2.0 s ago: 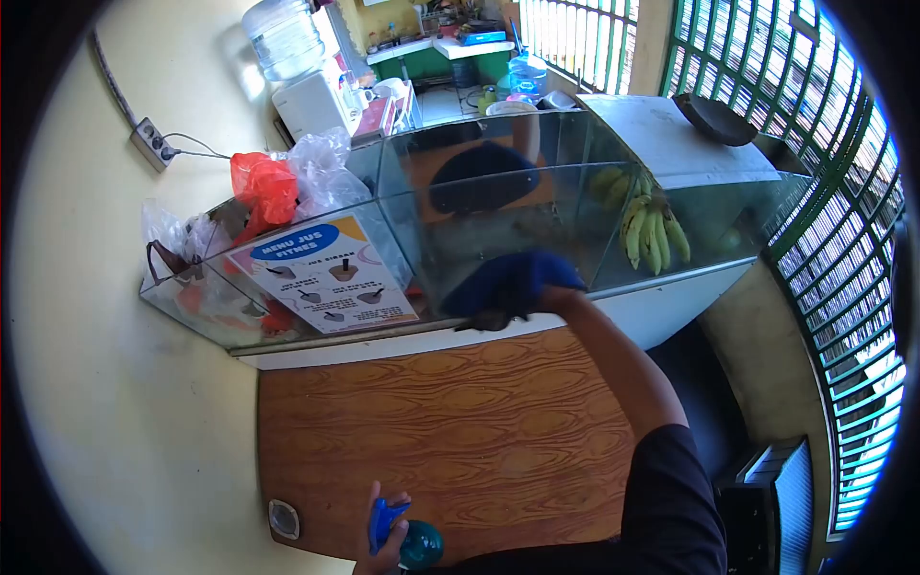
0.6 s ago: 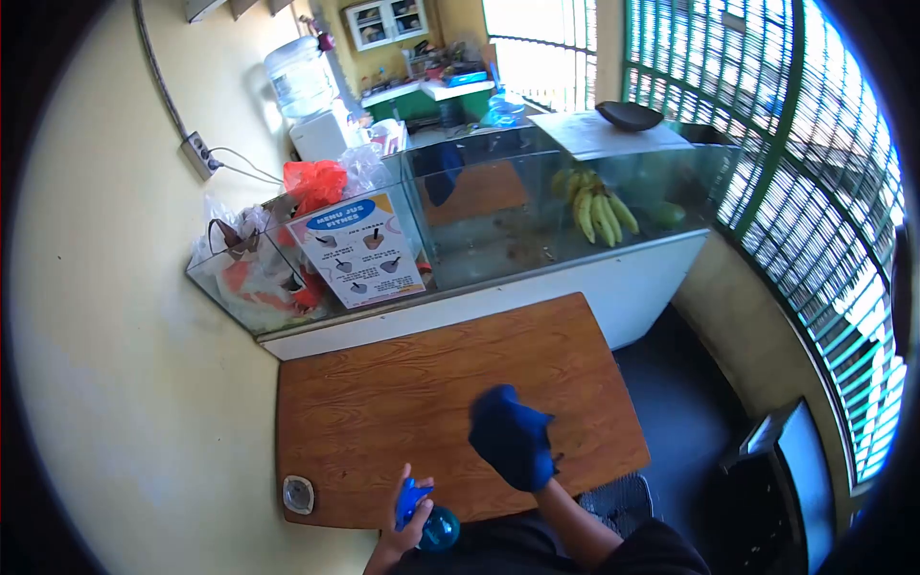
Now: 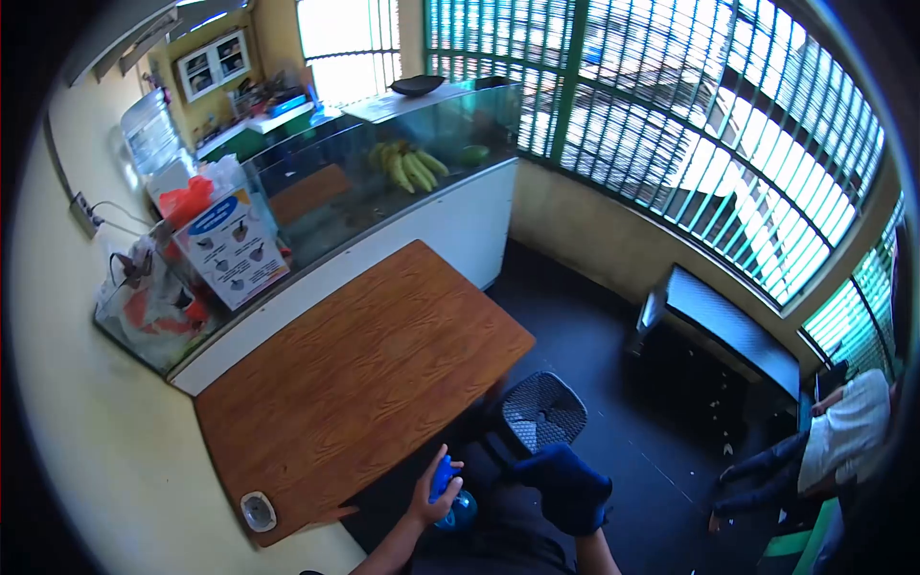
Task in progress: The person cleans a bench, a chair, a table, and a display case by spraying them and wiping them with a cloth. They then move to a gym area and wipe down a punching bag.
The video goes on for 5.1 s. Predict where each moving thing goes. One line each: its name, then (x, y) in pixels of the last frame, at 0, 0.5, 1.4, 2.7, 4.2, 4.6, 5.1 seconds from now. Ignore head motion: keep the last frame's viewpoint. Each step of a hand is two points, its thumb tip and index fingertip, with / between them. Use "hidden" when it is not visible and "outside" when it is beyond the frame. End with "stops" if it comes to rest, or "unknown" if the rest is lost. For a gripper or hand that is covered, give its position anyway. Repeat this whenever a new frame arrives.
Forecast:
blue and grey cleaning cloth: (565, 486) (662, 471) (717, 333) (495, 120) (395, 157) (429, 170) (439, 144)
blue spray bottle: (451, 497) (561, 479) (660, 369) (547, 211) (479, 264) (479, 246) (482, 247)
left hand: (459, 480)/(443, 446) (571, 458)/(566, 437) (659, 352)/(633, 333) (537, 208)/(514, 206) (470, 262)/(442, 277) (470, 245)/(438, 258) (473, 245)/(442, 256)
right hand: (546, 479)/(543, 470) (657, 473)/(653, 466) (725, 329)/(723, 321) (486, 136)/(478, 128) (398, 171)/(393, 169) (420, 184)/(415, 181) (448, 151)/(429, 139)

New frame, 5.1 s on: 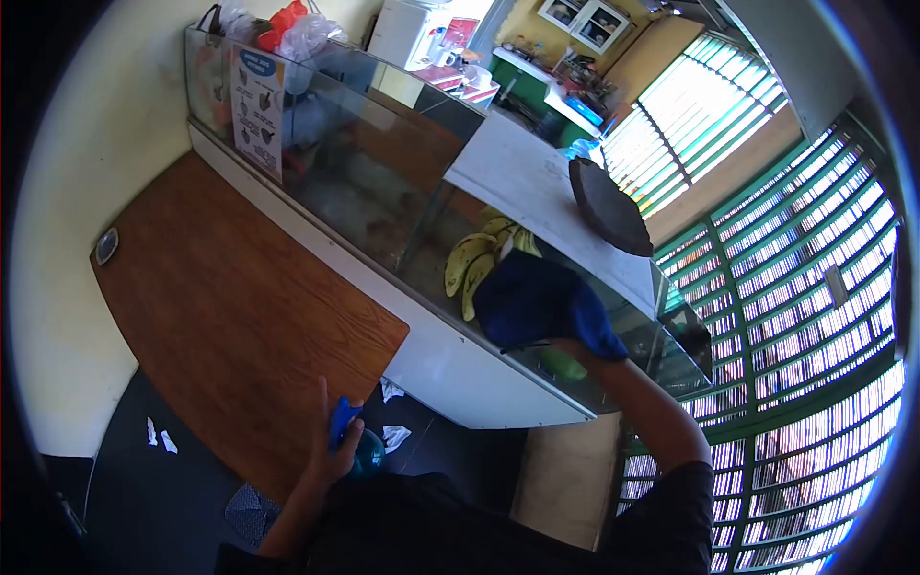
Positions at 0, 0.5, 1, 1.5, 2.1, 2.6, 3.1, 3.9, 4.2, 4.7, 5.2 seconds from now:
blue and grey cleaning cloth: (539, 305) (509, 360) (595, 350) (569, 375) (677, 395) (596, 415) (654, 428) (642, 524) (609, 549) outside (615, 570)
blue spray bottle: (358, 440) (377, 449) (415, 460) (459, 491) (515, 510) (527, 524) (498, 542) (425, 463) (436, 451) (471, 481) (422, 470)
left hand: (359, 425)/(320, 382) (379, 435)/(346, 390) (416, 446)/(385, 401) (459, 479)/(430, 439) (513, 495)/(489, 462) (527, 510)/(505, 479) (499, 526)/(477, 498) (434, 448)/(432, 435) (447, 431)/(443, 425) (490, 465)/(481, 458) (438, 453)/(427, 446)
right hand: (533, 325)/(540, 284) (506, 364)/(502, 352) (591, 342)/(571, 326) (569, 375)/(561, 358) (662, 399)/(667, 371) (589, 420)/(591, 406) (651, 424)/(646, 415) (625, 517)/(638, 507) (614, 536)/(627, 530) (615, 564)/(634, 563) (618, 556)/(633, 553)

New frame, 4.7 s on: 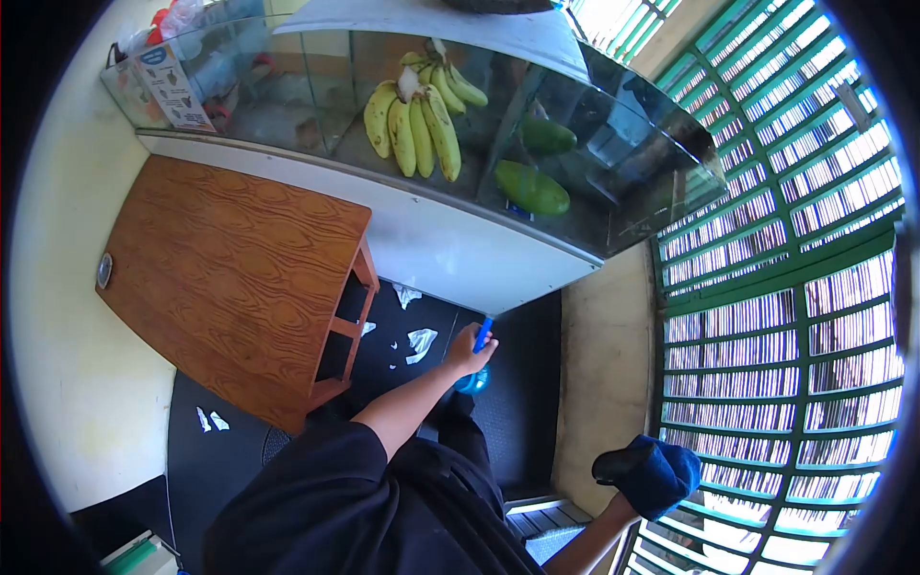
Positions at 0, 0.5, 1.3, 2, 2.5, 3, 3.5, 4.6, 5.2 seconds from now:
blue and grey cleaning cloth: (651, 474) (650, 465) (641, 457) (579, 270) (549, 263) (431, 208) (430, 220) (398, 260) (500, 240)
blue spray bottle: (476, 364) (426, 363) (434, 355) (413, 354) (421, 324) (419, 331) (430, 326) (422, 334) (432, 331)
left hand: (493, 341)/(482, 335) (439, 340)/(427, 335) (442, 340)/(435, 331) (418, 342)/(410, 329) (425, 316)/(422, 306) (423, 323)/(418, 313) (434, 316)/(428, 306) (426, 325)/(419, 315) (436, 320)/(430, 311)
right hand: (650, 455)/(674, 454) (652, 444)/(671, 440) (638, 437)/(659, 436) (562, 269)/(582, 259) (538, 245)/(564, 240) (417, 205)/(425, 185) (419, 229)/(430, 198) (387, 258)/(380, 245) (479, 232)/(502, 223)

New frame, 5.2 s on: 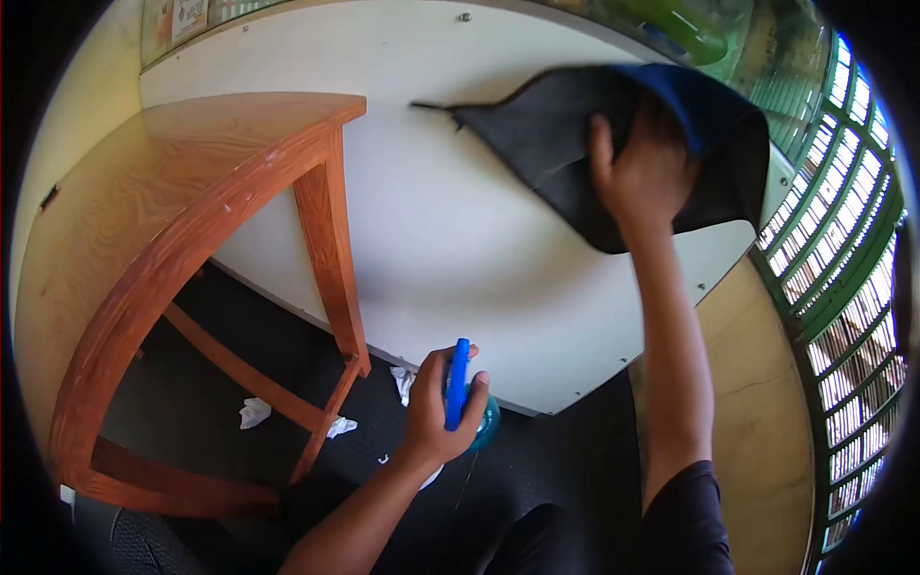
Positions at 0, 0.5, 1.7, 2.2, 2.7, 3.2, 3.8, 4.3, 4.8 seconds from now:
blue and grey cleaning cloth: (632, 147) (488, 314) (662, 266) (619, 341) (487, 282) (478, 330) (527, 356) (445, 348) (525, 393)
blue spray bottle: (470, 405) (476, 424) (486, 436) (487, 432) (471, 448) (473, 469) (425, 459) (446, 470) (446, 469)
left hand: (483, 378)/(469, 354) (489, 397)/(479, 373) (506, 410)/(494, 384) (500, 408)/(494, 382) (483, 431)/(476, 402) (480, 455)/(462, 415) (420, 436)/(398, 404) (439, 460)/(412, 422) (438, 472)/(424, 429)
right hand: (592, 124)/(630, 112) (475, 328)/(458, 299) (652, 276)/(667, 229) (609, 340)/(648, 316) (450, 279)/(477, 245) (463, 336)/(463, 311) (491, 346)/(516, 328) (436, 358)/(429, 347) (493, 385)/(494, 374)

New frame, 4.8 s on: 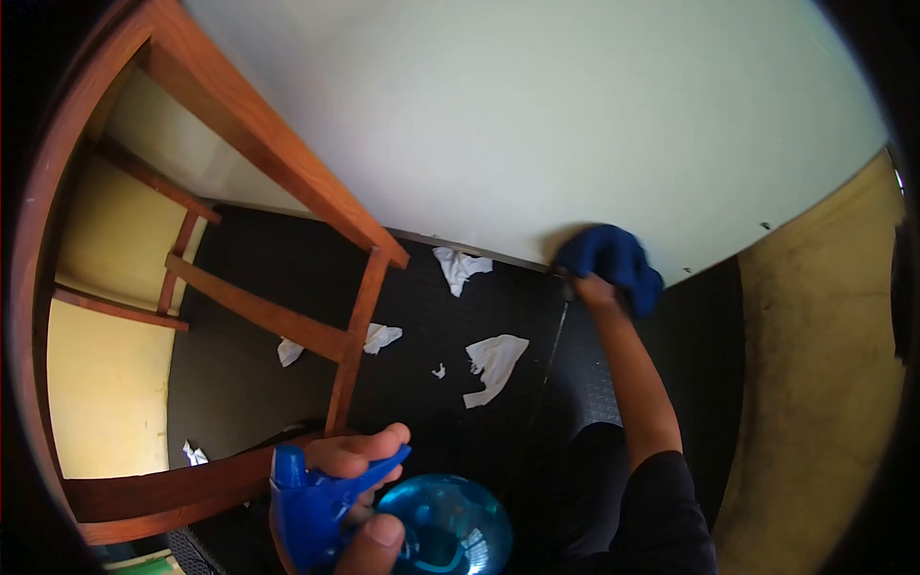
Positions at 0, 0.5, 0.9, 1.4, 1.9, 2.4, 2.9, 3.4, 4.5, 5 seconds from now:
blue and grey cleaning cloth: (609, 264) (443, 244) (598, 290) (793, 296) hidden hidden hidden hidden hidden hidden
blue spray bottle: (402, 523) (380, 494) (405, 531) (507, 551) (590, 352) hidden hidden hidden hidden (49, 172)
crumpled white tissue: (460, 267) (463, 283) (598, 323) (688, 315) stops
left hand: (390, 525)/(354, 438) (324, 490)/(283, 414) (357, 501)/(313, 411) (529, 512)/(510, 430) (612, 325)/(597, 269) unknown
right hand: (563, 256)/(564, 240) (425, 245)/(421, 247) (569, 294)/(565, 297) (773, 285)/(777, 280) (879, 357)/(880, 325) unknown

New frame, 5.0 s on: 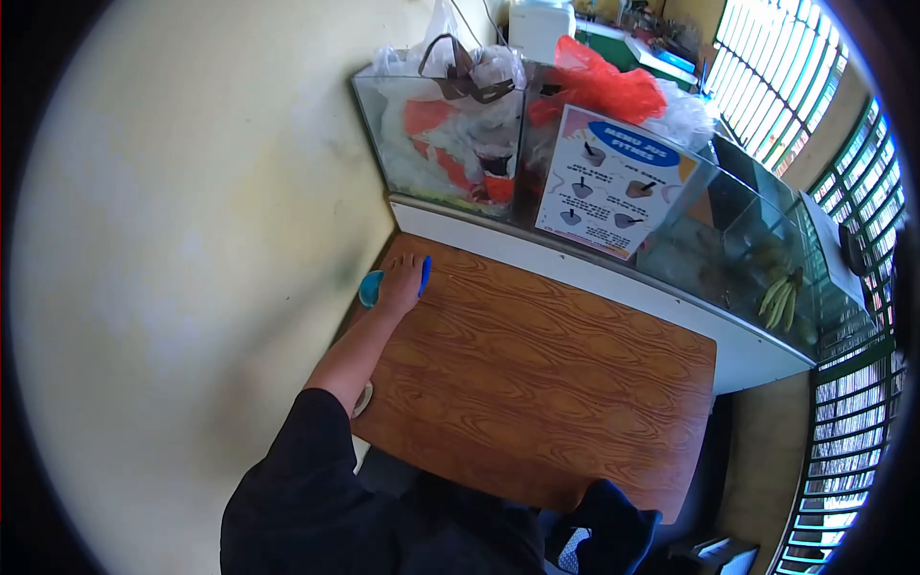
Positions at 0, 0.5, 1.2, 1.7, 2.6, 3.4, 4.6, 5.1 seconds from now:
blue and grey cleaning cloth: (609, 528) (628, 509) (729, 508) (723, 439) (730, 344) (678, 312) (578, 271) (475, 245)
blue spray bottle: (388, 285) (480, 289) (643, 327) (690, 438) (607, 414) (531, 384) (403, 350) (350, 342)
left hand: (416, 280)/(419, 263) (520, 283)/(515, 278) (662, 337)/(670, 325) (698, 435)/(727, 405) (609, 407)/(608, 375) (538, 377)/(538, 345) (412, 347)/(415, 319) (358, 338)/(357, 315)
right hand: (605, 462)/(588, 460) (635, 482)/(623, 477) (721, 499)/(724, 490) (720, 427)/(716, 420) (743, 336)/(743, 339) (686, 320)/(676, 315) (610, 256)/(602, 260) (516, 225)/(511, 230)

